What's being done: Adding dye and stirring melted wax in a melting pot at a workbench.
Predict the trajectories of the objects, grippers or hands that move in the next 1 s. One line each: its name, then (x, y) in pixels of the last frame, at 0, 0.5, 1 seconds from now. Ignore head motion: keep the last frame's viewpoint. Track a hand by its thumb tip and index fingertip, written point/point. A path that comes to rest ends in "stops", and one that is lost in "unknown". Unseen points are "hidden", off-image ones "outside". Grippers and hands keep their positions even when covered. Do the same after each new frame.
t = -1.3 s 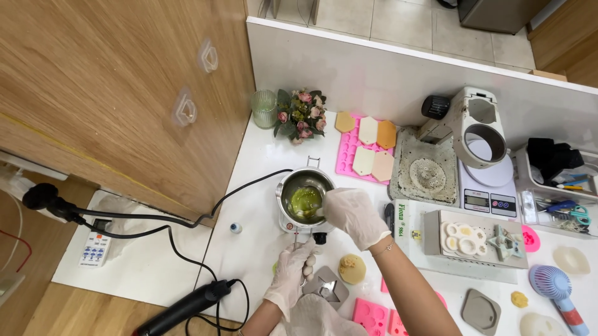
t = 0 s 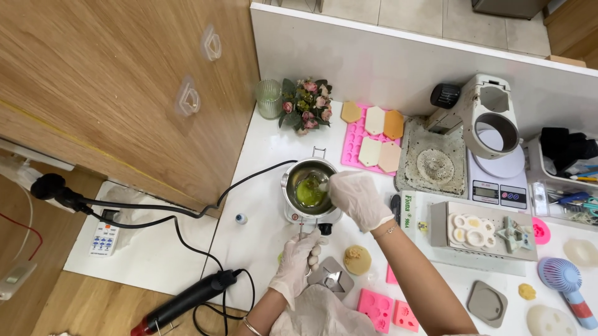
metal stirring spoon: (321, 187) (329, 185) (325, 204)
right hand: (329, 185)/(344, 190) (328, 192)/(347, 195) (327, 201)/(342, 201)

